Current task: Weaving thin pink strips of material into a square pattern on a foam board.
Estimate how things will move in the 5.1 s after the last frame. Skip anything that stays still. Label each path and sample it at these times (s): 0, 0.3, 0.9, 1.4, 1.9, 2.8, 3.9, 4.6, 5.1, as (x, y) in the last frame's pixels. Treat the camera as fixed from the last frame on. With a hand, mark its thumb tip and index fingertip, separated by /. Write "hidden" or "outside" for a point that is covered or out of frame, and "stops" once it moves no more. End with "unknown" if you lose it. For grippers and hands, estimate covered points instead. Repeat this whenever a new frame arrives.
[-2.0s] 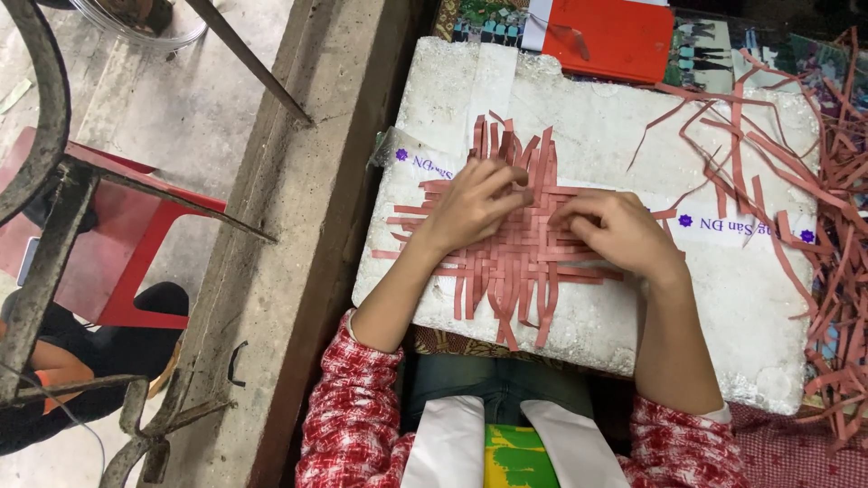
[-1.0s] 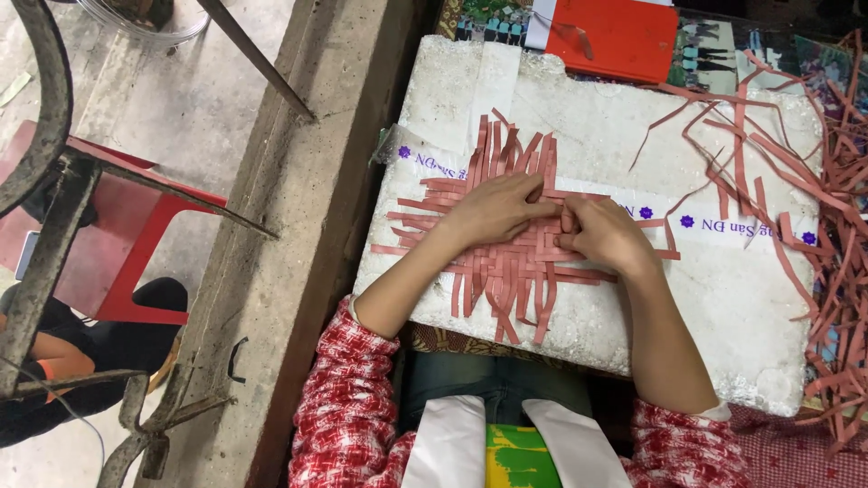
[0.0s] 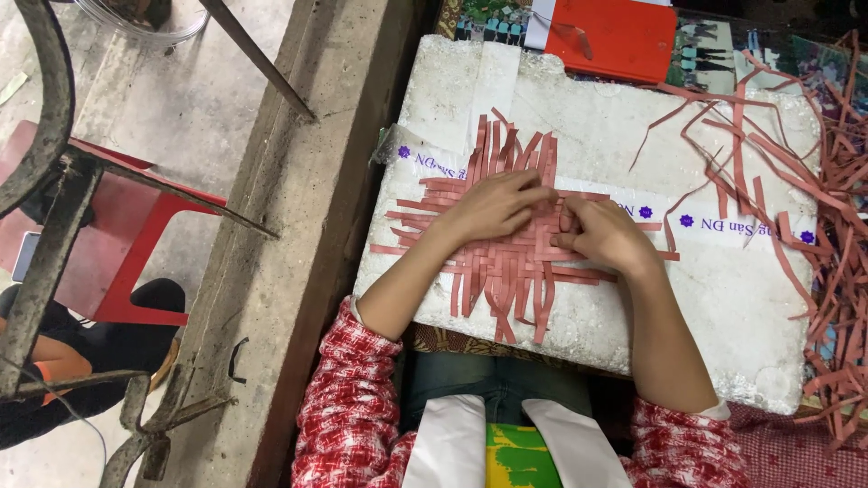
left hand: (529, 212)/(552, 200) (506, 202)/(539, 204) (515, 236)/(543, 233) (519, 237)/(539, 236) (490, 262)/(524, 207) (447, 268)/(442, 259) (450, 271)/(441, 255) (505, 237)/(504, 225) (489, 241)/(491, 237)
right hand: (556, 244)/(565, 234) (559, 245)/(565, 235) (562, 241)/(570, 235) (556, 241)/(569, 237) (545, 258)/(543, 241) (533, 284)/(528, 240) (530, 283)/(526, 240) (525, 287)/(529, 238) (523, 288)/(532, 240)

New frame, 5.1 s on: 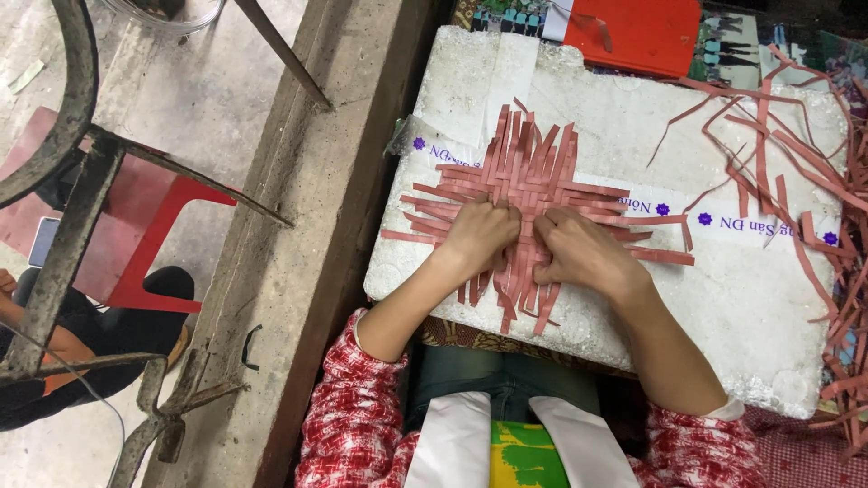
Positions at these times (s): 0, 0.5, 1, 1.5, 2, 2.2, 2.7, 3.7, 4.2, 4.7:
left hand: (502, 234)/(504, 230) (492, 263)/(501, 230) (501, 191)/(511, 180) (473, 157)/(479, 153) (480, 170)/(482, 164) (477, 169)/(480, 163) (477, 169)/(482, 162) (474, 168)/(472, 165) (480, 168)/(473, 166) (483, 165)/(476, 163)
right hand: (535, 282)/(545, 234) (535, 283)/(544, 234) (543, 262)/(543, 244) (583, 193)/(580, 169) (564, 218)/(567, 183) (563, 216)/(567, 187) (557, 213)/(559, 190) (558, 211)/(556, 179) (481, 246)/(461, 241) (482, 248)/(475, 247)

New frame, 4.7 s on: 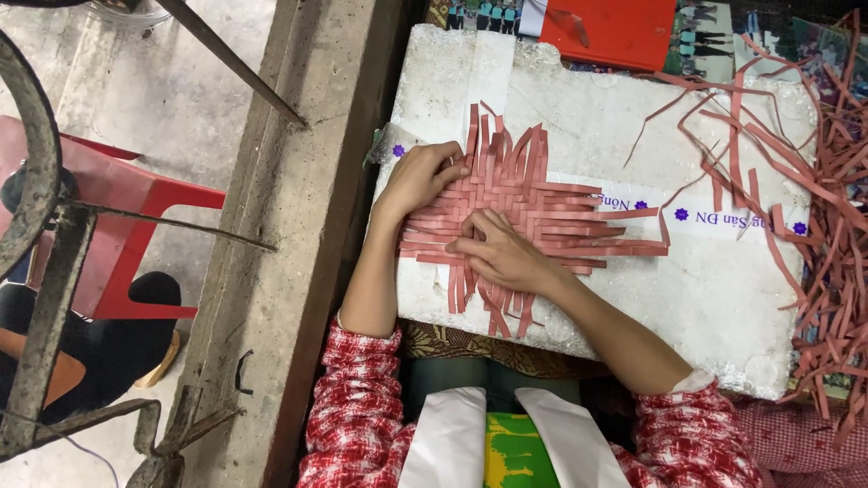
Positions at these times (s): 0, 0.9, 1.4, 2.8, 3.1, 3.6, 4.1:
left hand: (465, 173)/(458, 172) (468, 171)/(456, 169) (459, 177)/(443, 144) (468, 237)/(468, 179) (470, 253)/(468, 180) (484, 285)/(486, 191) (482, 276)/(483, 194)
right hand: (468, 257)/(461, 256) (468, 250)/(456, 243) (539, 205)/(534, 179) (539, 213)/(538, 196) (538, 226)/(538, 189) (529, 283)/(520, 211) (526, 281)/(518, 212)

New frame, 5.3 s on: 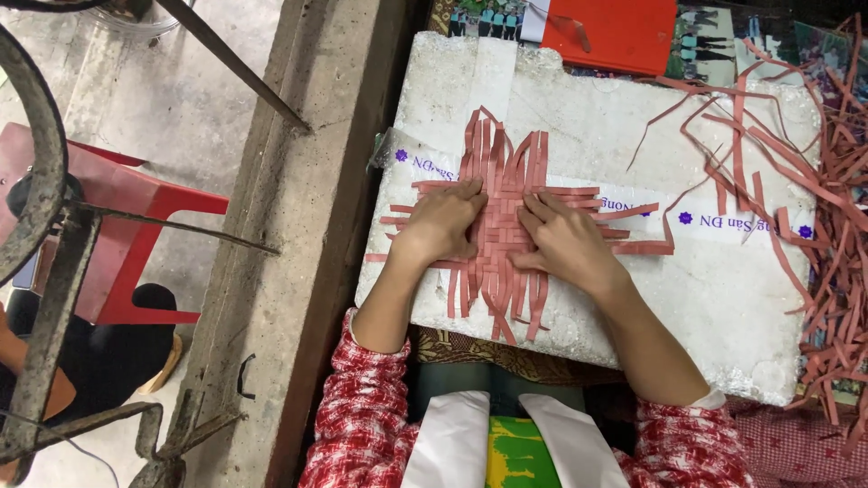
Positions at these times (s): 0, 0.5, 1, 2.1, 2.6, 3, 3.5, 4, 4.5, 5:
thin pink strip: hidden hidden hidden hidden hidden hidden (837, 179) outside (644, 105) (634, 107)
left hand: (470, 254)/(484, 198) (475, 273)/(483, 201) (475, 262)/(483, 200) (526, 227)/(528, 214) stops
right hand: (513, 260)/(521, 214) (506, 268)/(521, 213) (510, 262)/(522, 214) outside (746, 167)/(746, 162) (758, 161)/(761, 156) (790, 151)/(781, 149) outside (742, 157)/(733, 135) outside

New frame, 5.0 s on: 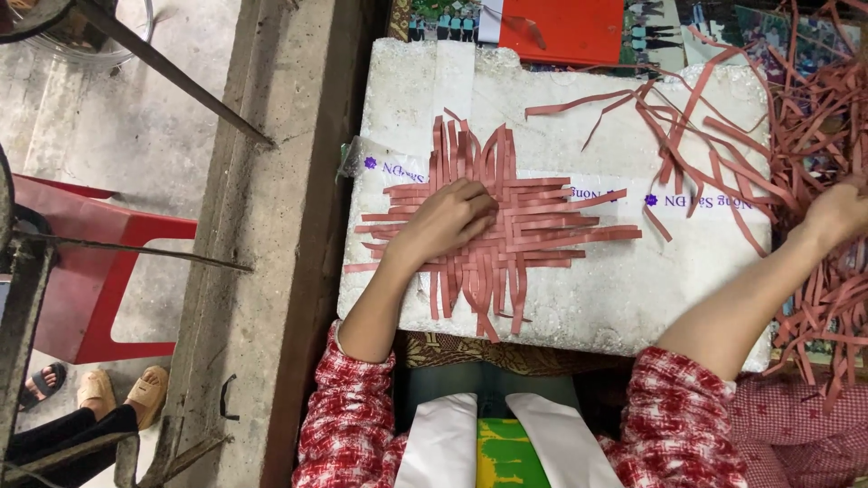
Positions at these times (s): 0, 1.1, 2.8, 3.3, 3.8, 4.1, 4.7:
long pink strip: hidden hidden hidden (778, 150) (727, 123) (524, 168) (508, 174)
left hand: (494, 221)/(497, 209) (491, 226)/(498, 212) (490, 224)/(498, 209) (491, 222)/(499, 207) (498, 213)/(509, 202) (470, 177)/(465, 137) (434, 153)/(444, 165)
right hand: outside (851, 161)/(834, 169) unknown

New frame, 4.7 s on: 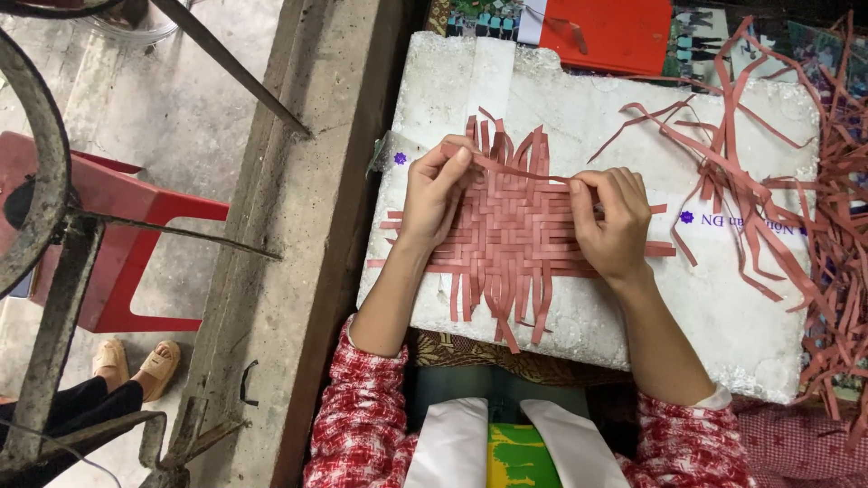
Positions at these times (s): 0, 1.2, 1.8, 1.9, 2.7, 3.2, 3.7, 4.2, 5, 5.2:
long pink strip: (540, 178) (505, 181) (505, 176) (508, 177) (476, 154) (480, 136) (471, 122) (475, 113) (623, 176) (621, 173)
left hand: (466, 151)/(475, 163) (495, 153)/(501, 174) (506, 169)/(511, 168) (517, 187)/(517, 188) (498, 164)/(500, 173) (512, 182)/(513, 187) (504, 174)/(506, 183) (506, 173)/(509, 160) (517, 231)/(532, 218) (515, 217)/(528, 203)
right hand: (578, 178)/(572, 186) (542, 220)/(530, 201) (546, 214)/(537, 206) (546, 214)/(537, 205) (546, 208)/(541, 198) (539, 215)/(538, 210) (527, 225)/(526, 215) (526, 239)/(522, 231) (629, 157)/(613, 159) (643, 149)/(626, 152)

